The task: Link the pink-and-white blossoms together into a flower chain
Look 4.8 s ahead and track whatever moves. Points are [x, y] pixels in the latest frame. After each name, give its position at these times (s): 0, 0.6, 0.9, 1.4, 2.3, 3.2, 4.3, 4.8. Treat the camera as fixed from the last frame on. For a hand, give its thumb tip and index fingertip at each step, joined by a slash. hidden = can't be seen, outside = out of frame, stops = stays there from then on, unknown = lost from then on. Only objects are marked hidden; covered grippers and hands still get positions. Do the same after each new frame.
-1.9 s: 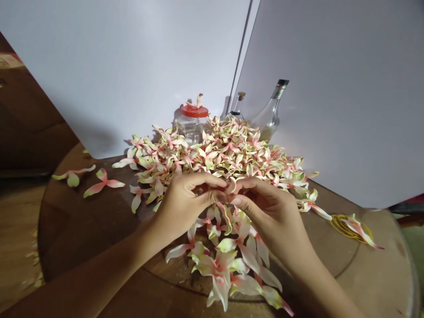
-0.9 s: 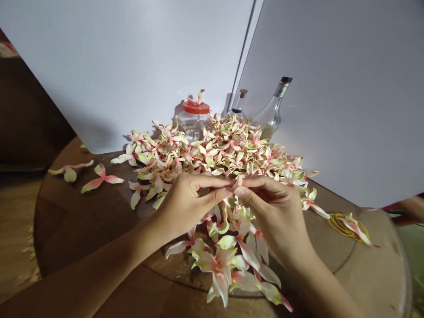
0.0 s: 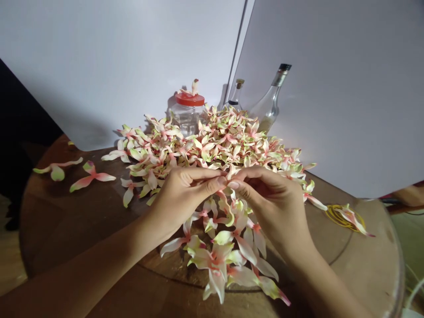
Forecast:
pink-and-white blossom stack: [227, 187] [227, 188] [227, 186] [224, 183] [222, 181] [231, 183] [212, 177] [192, 157]
pink-and-white blossom: hidden hidden hidden [233, 196] [234, 236] stops
pink-and-white blossom: hidden hidden hidden hidden hidden hidden [232, 183] [311, 206]
left hand: [231, 181]/[233, 174] [230, 183]/[232, 172] [231, 182]/[232, 171] [224, 174]/[226, 173] [228, 174]/[227, 169] [232, 180]/[235, 177] [221, 168]/[221, 167] [192, 149]/[192, 155]
right hand: [227, 183]/[230, 183] [229, 182]/[232, 184] [231, 181]/[234, 185] [236, 185]/[233, 189] [233, 185]/[232, 190] [233, 184]/[231, 187] [243, 179]/[243, 185] [309, 176]/[303, 194]

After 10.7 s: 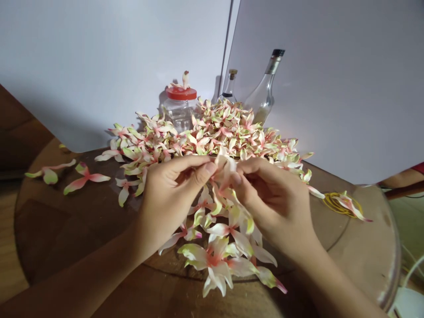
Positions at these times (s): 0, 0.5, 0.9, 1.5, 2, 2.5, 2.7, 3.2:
pink-and-white blossom stack: [221, 174] [224, 181] [224, 180] [224, 178] [223, 176] [197, 160] [193, 154] [200, 158]
pink-and-white blossom: [229, 193] [222, 215] stops
pink-and-white blossom: hidden hidden hidden hidden hidden [251, 168] [253, 170] [222, 211]
left hand: [214, 164]/[217, 162] [222, 173]/[223, 165] [226, 174]/[226, 167] [224, 174]/[226, 165] [222, 173]/[222, 166] [199, 152]/[197, 157] [192, 146]/[187, 148] [199, 152]/[199, 153]
right hand: [231, 179]/[233, 190] [225, 180]/[225, 181] [223, 181]/[225, 180] [223, 180]/[225, 180] [227, 175]/[223, 177] [265, 167]/[264, 183] [274, 166]/[267, 182] [238, 181]/[238, 191]

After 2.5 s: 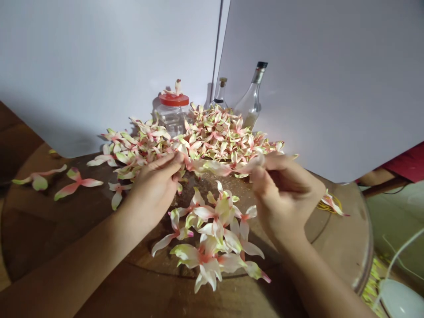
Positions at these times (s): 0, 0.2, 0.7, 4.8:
pink-and-white blossom stack: [189, 163] [185, 158] [192, 161] [214, 175]
pink-and-white blossom: [235, 169] [236, 171] [211, 209] hidden
left hand: [190, 155]/[188, 160] [183, 150]/[179, 152] [190, 155]/[191, 157] unknown
right hand: [247, 168]/[246, 182] [253, 167]/[248, 181] [224, 181]/[225, 190] [210, 173]/[214, 177]

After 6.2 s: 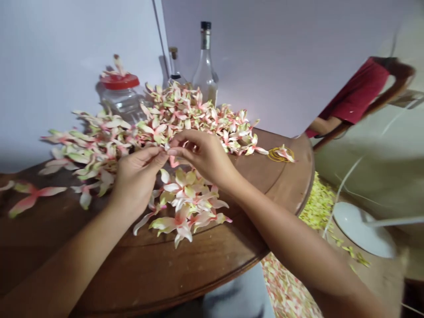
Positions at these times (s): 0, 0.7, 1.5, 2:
pink-and-white blossom stack: [170, 156] [169, 156] [142, 147] hidden
left hand: [170, 153]/[169, 149] [169, 154]/[170, 152] [141, 139]/[138, 141] unknown
right hand: [169, 147]/[172, 155] [170, 149]/[171, 154] [227, 98]/[221, 106] [219, 112]/[223, 129]

